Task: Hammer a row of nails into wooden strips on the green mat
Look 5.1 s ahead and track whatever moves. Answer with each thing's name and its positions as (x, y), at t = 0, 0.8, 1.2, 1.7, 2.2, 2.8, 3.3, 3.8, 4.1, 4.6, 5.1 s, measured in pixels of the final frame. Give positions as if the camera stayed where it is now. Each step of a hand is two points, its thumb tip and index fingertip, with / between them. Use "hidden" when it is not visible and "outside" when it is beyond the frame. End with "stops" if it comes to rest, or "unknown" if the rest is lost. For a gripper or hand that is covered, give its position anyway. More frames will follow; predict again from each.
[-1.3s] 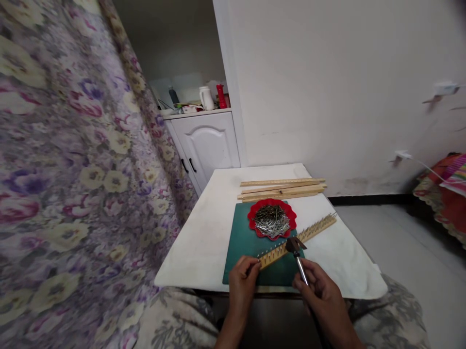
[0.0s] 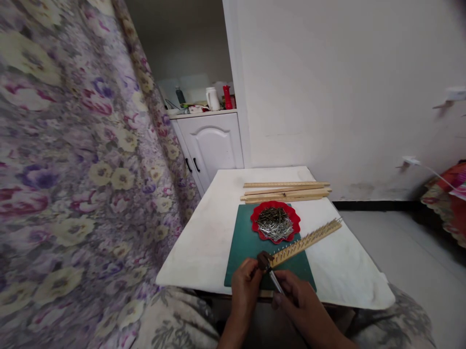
claw hammer with steel shaft: (273, 276) (306, 273) (313, 271) (313, 269) (304, 260) (299, 271) (309, 277) (302, 286) (289, 282) (270, 275) (274, 273)
small metal nail: hidden hidden hidden (280, 226) (283, 259) (291, 291) (255, 265) stops
left hand: (260, 268)/(263, 278) (255, 255)/(257, 260) (281, 233)/(285, 234) (278, 228)/(280, 230) (279, 253)/(272, 254) (291, 296)/(295, 302) (253, 264)/(253, 268) (255, 264)/(258, 268) stops
right hand: (275, 295)/(269, 284) (309, 288)/(301, 276) (318, 286)/(308, 273) (317, 283)/(308, 273) (298, 273)/(299, 258) (296, 288)/(296, 269) (310, 290)/(303, 277) (311, 302)/(297, 289) (297, 296)/(284, 286) (274, 283)/(265, 276) (279, 283)/(271, 273)

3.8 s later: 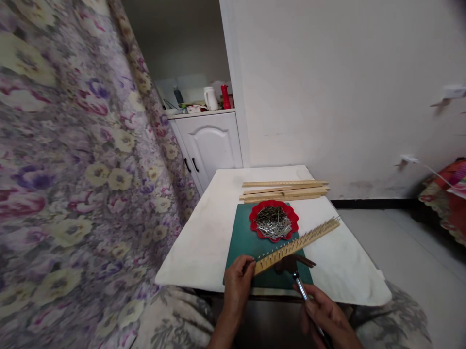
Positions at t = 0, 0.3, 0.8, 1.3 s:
claw hammer with steel shaft: (299, 284) (286, 281) (267, 273) (271, 271)
right hand: (307, 300)/(294, 287) (293, 294)/(281, 284) (270, 281)/(263, 274) (276, 281)/(268, 272)

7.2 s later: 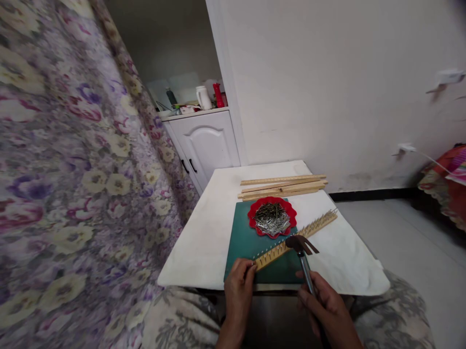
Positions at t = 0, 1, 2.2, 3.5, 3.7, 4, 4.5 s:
claw hammer with steel shaft: (305, 266) (269, 278) (297, 270) hidden hidden (305, 250) (302, 260)
small metal nail: hidden hidden hidden (268, 218) (259, 221) (276, 254) (288, 287)
left hand: (253, 266)/(257, 270) (253, 268)/(256, 275) (246, 262)/(250, 263) (267, 218)/(269, 221) (259, 221)/(260, 224) (268, 248)/(266, 250) (281, 286)/(283, 289)
right hand: (300, 286)/(298, 276) (276, 300)/(266, 295) (302, 290)/(292, 284) unknown

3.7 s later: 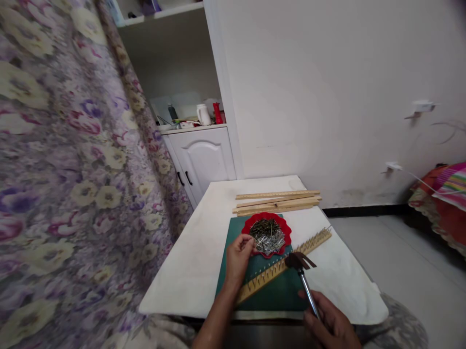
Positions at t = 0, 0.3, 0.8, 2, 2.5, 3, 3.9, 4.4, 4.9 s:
claw hammer with steel shaft: hidden (300, 274) (298, 285) (293, 294) (264, 298) (252, 302) hidden hidden hidden
small metal nail: (254, 240) (271, 278) (283, 317) (243, 289) (244, 288) (243, 293) hidden hidden hidden
left hand: (254, 240)/(255, 243) (262, 271)/(260, 273) (276, 315)/(278, 319) (242, 289)/(243, 291) (244, 290)/(245, 291) (241, 292)/(245, 295) (243, 261)/(246, 261) (256, 243)/(257, 245) (259, 266)/(263, 271)

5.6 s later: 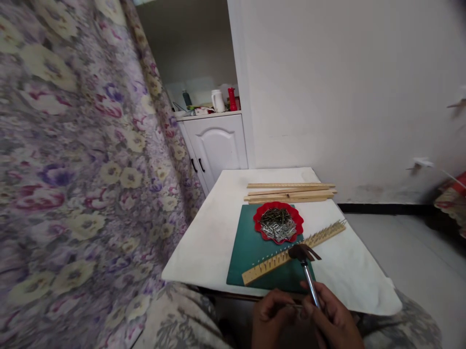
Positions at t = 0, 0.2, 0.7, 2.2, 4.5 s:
claw hammer with steel shaft: (307, 274) (306, 275) (303, 276) (267, 286) hidden
small metal nail: (293, 305) (266, 284) (253, 272) (256, 276) hidden
left hand: (293, 308)/(293, 309) (267, 288)/(268, 292) (253, 274)/(255, 279) (251, 278)/(255, 282) (267, 224)/(271, 225)
right hand: (305, 298)/(303, 287) (304, 298)/(301, 286) (302, 300)/(299, 289) (276, 315)/(263, 301) unknown

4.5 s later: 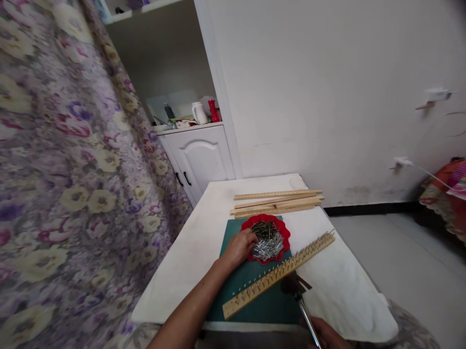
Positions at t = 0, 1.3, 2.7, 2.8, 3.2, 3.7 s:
claw hammer with steel shaft: hidden hidden (280, 314) (280, 314) (281, 315) (250, 319)
small metal nail: hidden (247, 272) (229, 306) stops
left hand: (253, 244)/(257, 245) (245, 268)/(243, 270) (228, 307)/(231, 309) stops

